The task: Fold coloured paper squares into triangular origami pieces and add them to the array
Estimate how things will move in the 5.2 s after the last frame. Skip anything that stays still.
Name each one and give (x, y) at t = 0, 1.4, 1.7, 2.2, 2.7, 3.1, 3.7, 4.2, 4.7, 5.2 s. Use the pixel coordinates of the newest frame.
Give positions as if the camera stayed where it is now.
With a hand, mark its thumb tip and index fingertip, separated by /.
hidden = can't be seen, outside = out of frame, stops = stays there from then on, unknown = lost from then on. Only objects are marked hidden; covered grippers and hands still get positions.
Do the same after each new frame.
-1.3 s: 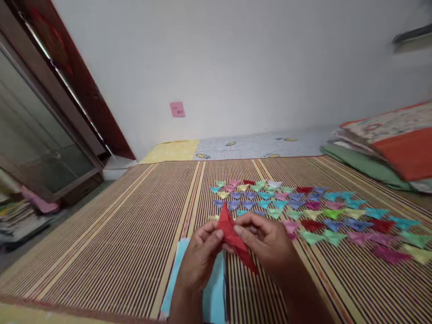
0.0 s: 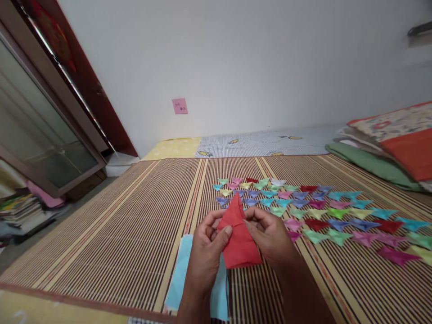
red paper square: (238, 237) (226, 229) (283, 245) (309, 301) (299, 303) (299, 308) (305, 314) (299, 309) (292, 315) (290, 315)
light blue paper square: (186, 277) (186, 277) (186, 277) (186, 277) (186, 277) (186, 277) (200, 279) (195, 276) (203, 287) (203, 289)
stack of coloured paper squares: (215, 290) (215, 290) (215, 290) (215, 290) (215, 290) (215, 290) (203, 290) (204, 286) (205, 293) (204, 294)
left hand: (234, 226)/(230, 214) (216, 219)/(219, 217) (216, 273)/(212, 245) (212, 284)/(210, 256) (212, 296)/(210, 256) (215, 287)/(212, 261) (208, 268)/(209, 262) (203, 268)/(206, 259) (209, 282)/(211, 265) (211, 290)/(211, 265)
right hand: (235, 221)/(242, 224) (241, 215)/(239, 217) (299, 242)/(294, 235) (329, 299)/(320, 287) (318, 302)/(309, 288) (320, 309)/(309, 288) (329, 315)/(316, 297) (319, 309)/(307, 292) (310, 310)/(301, 298) (306, 311)/(300, 305)

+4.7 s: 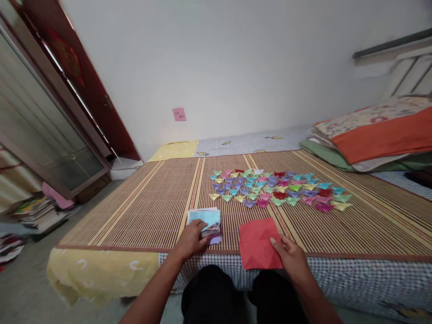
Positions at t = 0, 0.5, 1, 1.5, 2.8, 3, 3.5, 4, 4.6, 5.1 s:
red paper square: (260, 244) (259, 245) (258, 245) (249, 239) (239, 220) (239, 220) (234, 214) (208, 226) (212, 227) (205, 226)
light blue paper square: (205, 219) (205, 220) (198, 215) hidden (203, 218) (203, 217) hidden hidden hidden (179, 197)
stack of coloured paper squares: (206, 225) (205, 226) (205, 223) hidden (204, 224) (205, 222) (185, 215) (190, 212) (196, 208) (189, 200)
left hand: (209, 237)/(210, 228) (210, 242)/(210, 228) (204, 227)/(203, 222) unknown
right hand: (268, 237)/(267, 237) (267, 240)/(266, 241) (267, 239)/(267, 242) (256, 231)/(255, 231) (246, 219)/(246, 218) (246, 220)/(246, 218) (238, 214)/(238, 213) (216, 219)/(217, 211) (221, 224)/(220, 213) (224, 227)/(221, 218)

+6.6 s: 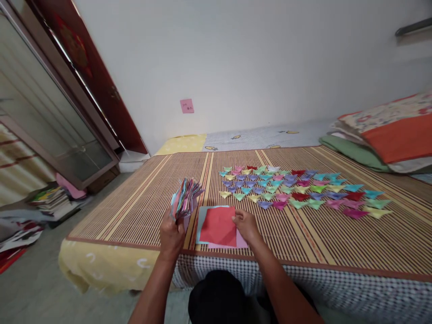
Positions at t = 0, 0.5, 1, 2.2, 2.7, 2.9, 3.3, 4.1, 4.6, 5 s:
light blue paper square: (174, 200) (176, 200) (177, 201) (216, 224) (214, 223) (216, 221) (214, 221) (235, 191) (236, 191) (244, 195)
stack of coloured paper squares: (186, 200) (188, 200) (189, 200) (217, 226) (214, 224) (216, 223) (221, 220) stops
left hand: (179, 215)/(181, 199) (179, 216)/(182, 201) (181, 217)/(184, 203) (206, 230)/(197, 216) (203, 221)/(199, 209) (202, 219)/(197, 210) (194, 212)/(193, 209) (228, 185)/(229, 188) (227, 185)/(231, 187) (228, 192)/(232, 193)
right hand: (228, 213)/(229, 209) (239, 220)/(238, 211) (230, 233)/(233, 216) (234, 215)/(230, 212) (228, 220)/(229, 209) (228, 218)/(230, 208) (230, 212)/(230, 214) (243, 184)/(243, 186) (247, 182)/(248, 187) (252, 186)/(254, 187)

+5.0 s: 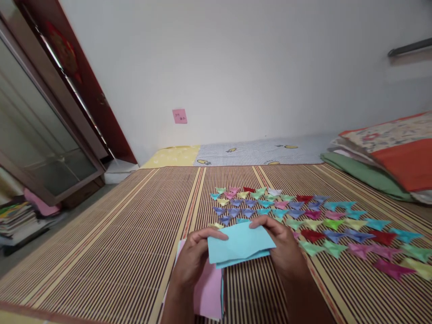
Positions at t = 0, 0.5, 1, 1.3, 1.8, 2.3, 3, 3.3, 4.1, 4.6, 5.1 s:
light blue paper square: (240, 244) (241, 261) (233, 234) (237, 224) (224, 219) (225, 226) (223, 239) (219, 236) (225, 240) (222, 238) (220, 225)
left hand: (219, 239)/(224, 239) (234, 252)/(227, 259) (227, 238)/(223, 245) (222, 232)/(221, 233) (222, 231)/(224, 235) (216, 225)/(217, 235) (223, 230)/(219, 229) (220, 229)/(214, 227) (221, 230)/(221, 238) (217, 226)/(219, 242) (195, 220)/(214, 234)
right hand: (252, 228)/(254, 228) (252, 221)/(242, 218) (239, 229)/(244, 242) (243, 225)/(247, 234) (236, 227)/(237, 233) (234, 227)/(239, 231) (236, 227)/(235, 231) (241, 222)/(236, 223) (236, 228)/(230, 226) (235, 227)/(229, 229) (237, 233)/(232, 237)

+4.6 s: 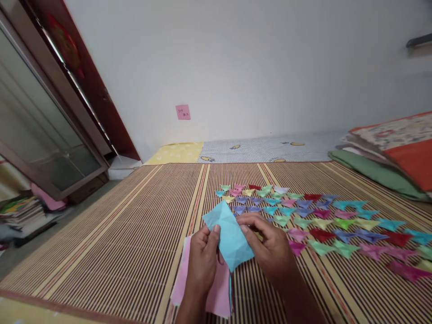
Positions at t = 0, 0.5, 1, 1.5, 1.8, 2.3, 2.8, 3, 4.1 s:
light blue paper square: (229, 236) (227, 222) (238, 245) (235, 248) (233, 238) (223, 217) (225, 219) (230, 225) (218, 213)
left hand: (224, 224)/(226, 239) (202, 217)/(221, 231) (236, 246)/(234, 222) (213, 226)/(219, 228) (214, 224)/(215, 224) (201, 222)/(206, 215) (220, 223)/(219, 241) (225, 225)/(222, 242) (223, 224)/(226, 221)
right hand: (243, 224)/(237, 227) (245, 231)/(240, 235) (248, 239)/(236, 244) (261, 232)/(252, 237) (258, 227)/(248, 238) (250, 235)/(244, 225) (243, 220)/(247, 206) (242, 220)/(244, 223) (236, 225)/(237, 216)

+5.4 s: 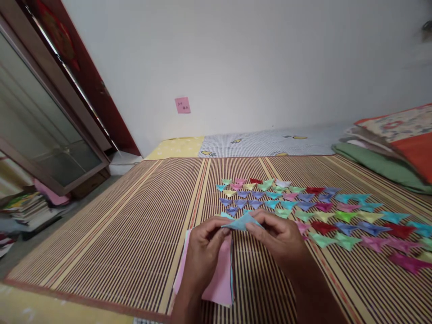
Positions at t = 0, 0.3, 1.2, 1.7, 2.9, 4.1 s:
light blue paper square: (242, 222) (232, 215) (224, 212) (233, 230) (227, 234) (237, 228)
left hand: (231, 227)/(238, 223) (230, 225)/(231, 221) (220, 219)/(216, 219) (229, 222)/(232, 226) (226, 230)/(229, 212) (234, 223)/(234, 217)
right hand: (247, 222)/(248, 233) (239, 218)/(243, 228) (242, 221)/(246, 226) (239, 221)/(237, 217) (242, 222)/(228, 220) (242, 215)/(242, 220)

